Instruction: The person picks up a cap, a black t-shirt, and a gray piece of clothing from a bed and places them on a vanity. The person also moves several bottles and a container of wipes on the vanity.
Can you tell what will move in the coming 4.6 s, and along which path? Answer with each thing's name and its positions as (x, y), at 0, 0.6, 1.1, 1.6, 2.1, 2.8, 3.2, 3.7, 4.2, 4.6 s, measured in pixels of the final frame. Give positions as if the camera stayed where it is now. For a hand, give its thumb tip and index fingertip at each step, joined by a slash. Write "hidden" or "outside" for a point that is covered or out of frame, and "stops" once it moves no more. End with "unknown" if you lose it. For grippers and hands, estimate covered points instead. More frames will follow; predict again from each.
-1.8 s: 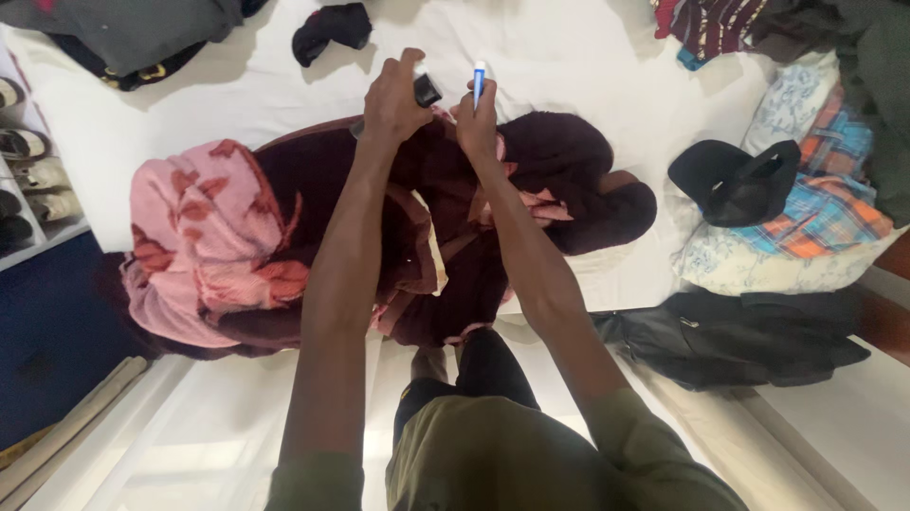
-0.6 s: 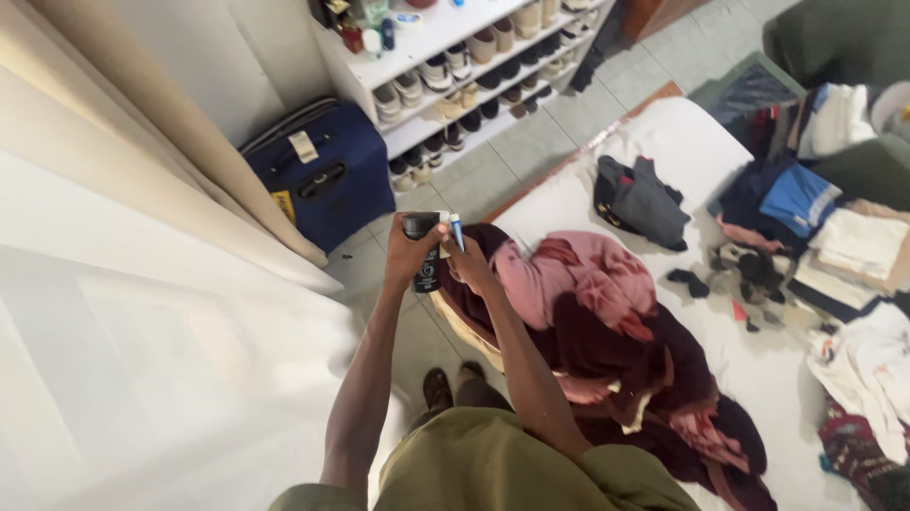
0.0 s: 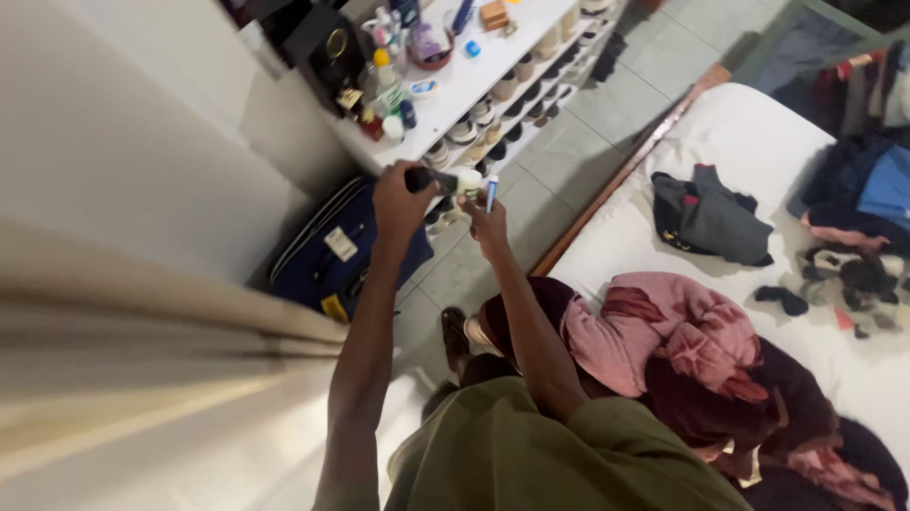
black bottle: (428, 180) (393, 53) (400, 58) (373, 58) stops
small white-capped bottle: (468, 183) (424, 126) (413, 117) (407, 118) (386, 115) (379, 117) stops
small blue and white tube: (491, 193) (439, 124) (425, 109) (419, 109) (405, 121) (396, 115) (400, 133) (380, 129) stops
left hand: (439, 184)/(419, 167) (400, 61)/(386, 48) (403, 76)/(392, 61) (379, 71)/(360, 48) (393, 112)/(378, 109) (374, 113)/(366, 99) (397, 142)/(392, 128) (385, 125)/(375, 128) (383, 126)/(374, 128) (377, 124)/(374, 128)
right hand: (461, 198)/(464, 195) (414, 122)/(424, 121) (401, 109)/(408, 111) (395, 117)/(406, 111) (386, 135)/(394, 125) (387, 127)/(390, 116) (403, 151)/(393, 137) (388, 132)/(381, 124) (386, 134)/(385, 125) (390, 137)/(393, 125)

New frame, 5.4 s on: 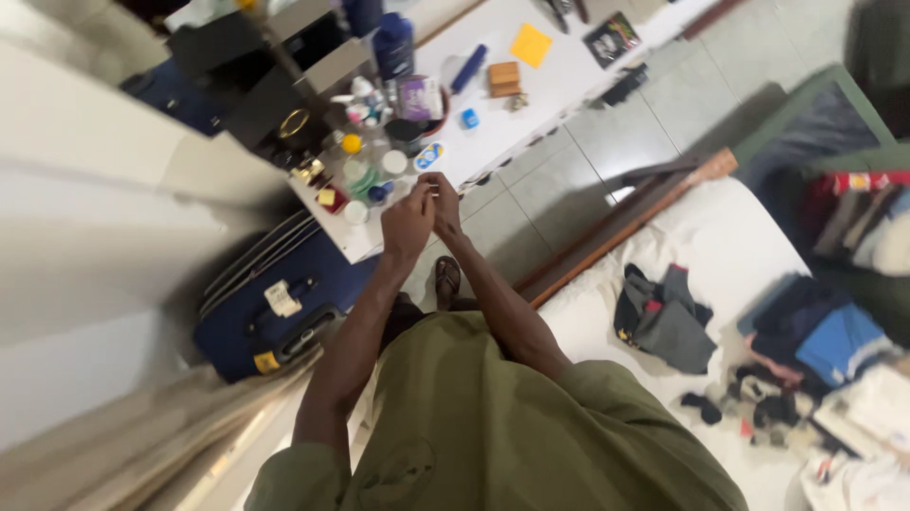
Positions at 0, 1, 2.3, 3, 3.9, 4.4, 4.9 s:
white t-shirt with orange logo: (860, 485) (860, 485) (860, 485) (860, 485) (860, 485) outside outside
left hand: (428, 195)/(425, 187) (537, 378)/(545, 367) outside outside (865, 489)/(848, 479) outside outside
right hand: (419, 191)/(422, 181) (592, 371)/(585, 368) outside outside outside outside outside

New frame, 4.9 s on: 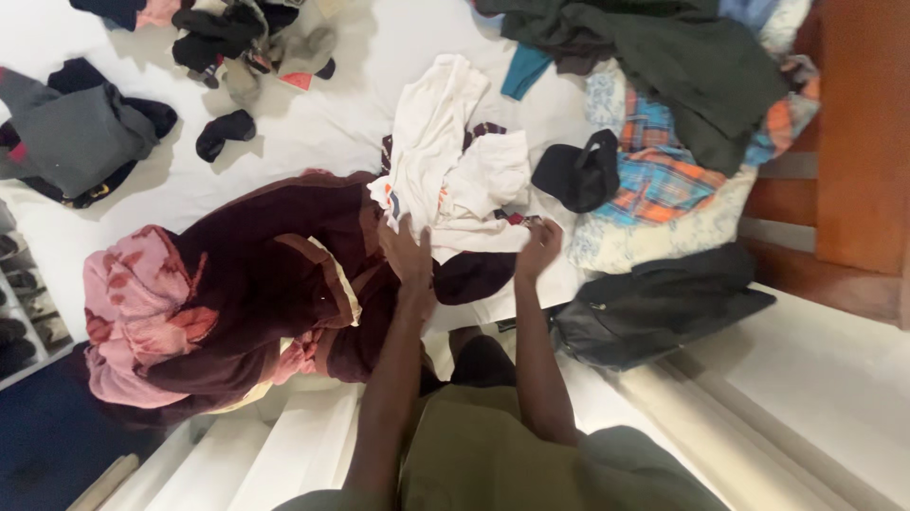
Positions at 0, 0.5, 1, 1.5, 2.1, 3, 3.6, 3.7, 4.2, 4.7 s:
white t-shirt with orange logo: (431, 149) (399, 222) (295, 378) (292, 331) (177, 295) (239, 267) (249, 258) (239, 242) (278, 195) (300, 185)
left hand: (427, 231)/(406, 216) (430, 280)/(426, 281) (419, 377)/(421, 371) (252, 293)/(267, 273) outside (69, 312)/(75, 300) outside outside (241, 253)/(177, 205) (220, 271)/(158, 220)
right hand: (535, 223)/(541, 214) (447, 195)/(429, 184) (361, 239)/(345, 227) (326, 245)/(299, 235) (423, 190)/(378, 203) (401, 196)/(418, 182) (440, 189)/(435, 163) (462, 146)/(473, 170) (289, 190)/(293, 171) (333, 194)/(317, 181)

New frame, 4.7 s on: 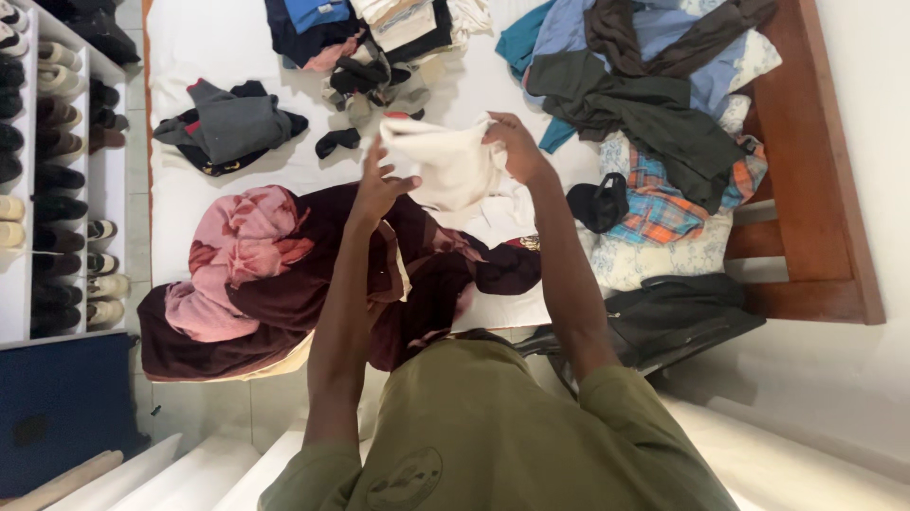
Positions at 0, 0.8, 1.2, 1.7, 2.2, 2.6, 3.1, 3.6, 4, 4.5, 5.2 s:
white t-shirt with orange logo: (444, 163) (394, 185) (392, 293) (363, 219) (227, 99) (248, 121) stops
white buttoned shirt: (498, 217) (498, 217) (498, 217) (498, 217) (498, 217) (498, 217) (498, 217) (578, 115) (619, 65) (653, 15) (621, 64)
left hand: (416, 176)/(385, 140) (345, 189)/(343, 195) (355, 277)/(342, 281) (317, 217)/(310, 200) unknown
right hand: (488, 151)/(484, 139) (437, 195)/(443, 181) (415, 251)/(417, 254) (397, 202)/(394, 198) (289, 79)/(307, 63) (373, 184)/(383, 177) (513, 237)/(527, 223) (514, 222)/(516, 213) (533, 196)/(532, 198) (607, 74)/(602, 72) (581, 133)/(586, 109)

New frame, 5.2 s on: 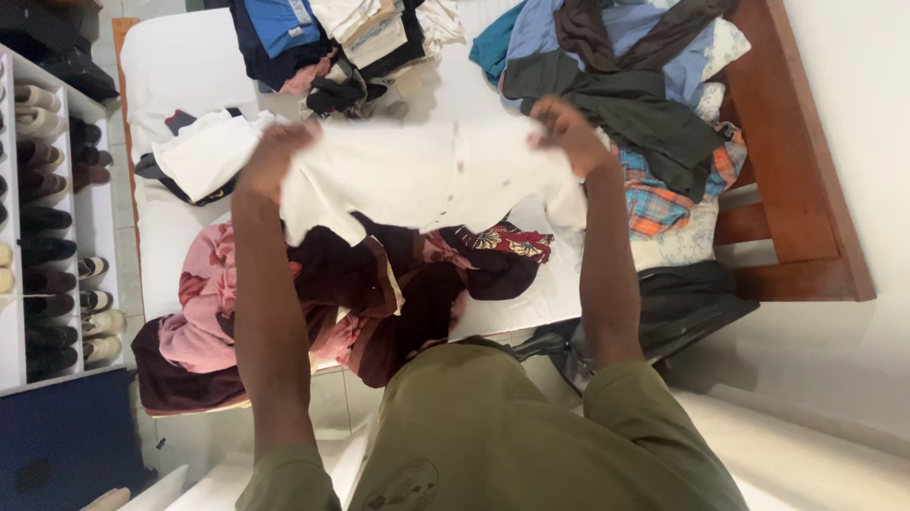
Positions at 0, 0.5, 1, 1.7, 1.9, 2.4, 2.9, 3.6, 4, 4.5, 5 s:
white buttoned shirt: (431, 173) (436, 236) (418, 150) (406, 173) (406, 159) (414, 199) (402, 167) (406, 148) (398, 145) (401, 140) (415, 159)
left hand: (327, 139)/(333, 141) (401, 222)/(392, 214) (354, 152)/(360, 160) (286, 138)/(299, 129) (336, 158)/(337, 152) (328, 148)/(337, 147) (299, 150)/(298, 143) (274, 128)/(278, 125) (266, 108)/(261, 88) (372, 151)/(344, 112) (375, 176)/(338, 136)
right hand: (529, 146)/(534, 119) (513, 208)/(473, 216) (512, 168)/(473, 174) (541, 163)/(502, 154) (534, 156)/(500, 151) (509, 170)/(490, 171) (533, 157)/(525, 147) (557, 107)/(560, 111) (574, 67)/(562, 84) (483, 96)/(465, 89) (452, 118)/(437, 105)

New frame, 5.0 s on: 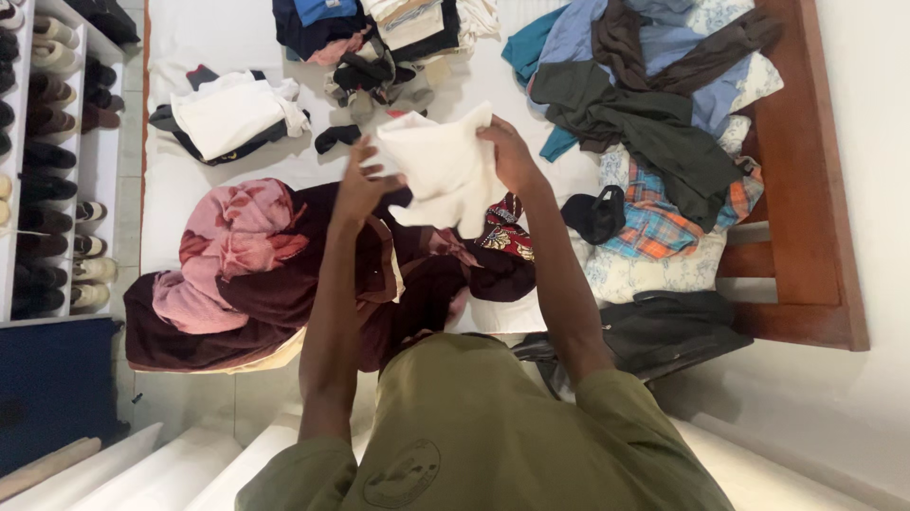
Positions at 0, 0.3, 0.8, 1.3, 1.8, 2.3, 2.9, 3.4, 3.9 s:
white buttoned shirt: (444, 168) (451, 186) (314, 182) (302, 233) (213, 91) (207, 226) (207, 226) (207, 226) hidden
dark green garment: (654, 132) (654, 132) (654, 132) (654, 132) (654, 132) (654, 132) (654, 132) (654, 132) (580, 139)
left hand: (403, 180)/(370, 139) (408, 172)/(415, 177) (272, 197)/(269, 200) (272, 244)/(258, 239) (152, 91)/(129, 90) (340, 187)/(331, 179) (507, 281)/(503, 278) (594, 255)/(595, 241) (614, 199)/(613, 184)
right hand: (482, 132)/(468, 119) (472, 151)/(474, 154) (364, 196)/(363, 196) (351, 230)/(349, 225) (264, 79)/(288, 68) (363, 186)/(360, 186) (526, 276)/(523, 272) (653, 215)/(662, 230) (629, 201)/(636, 202)

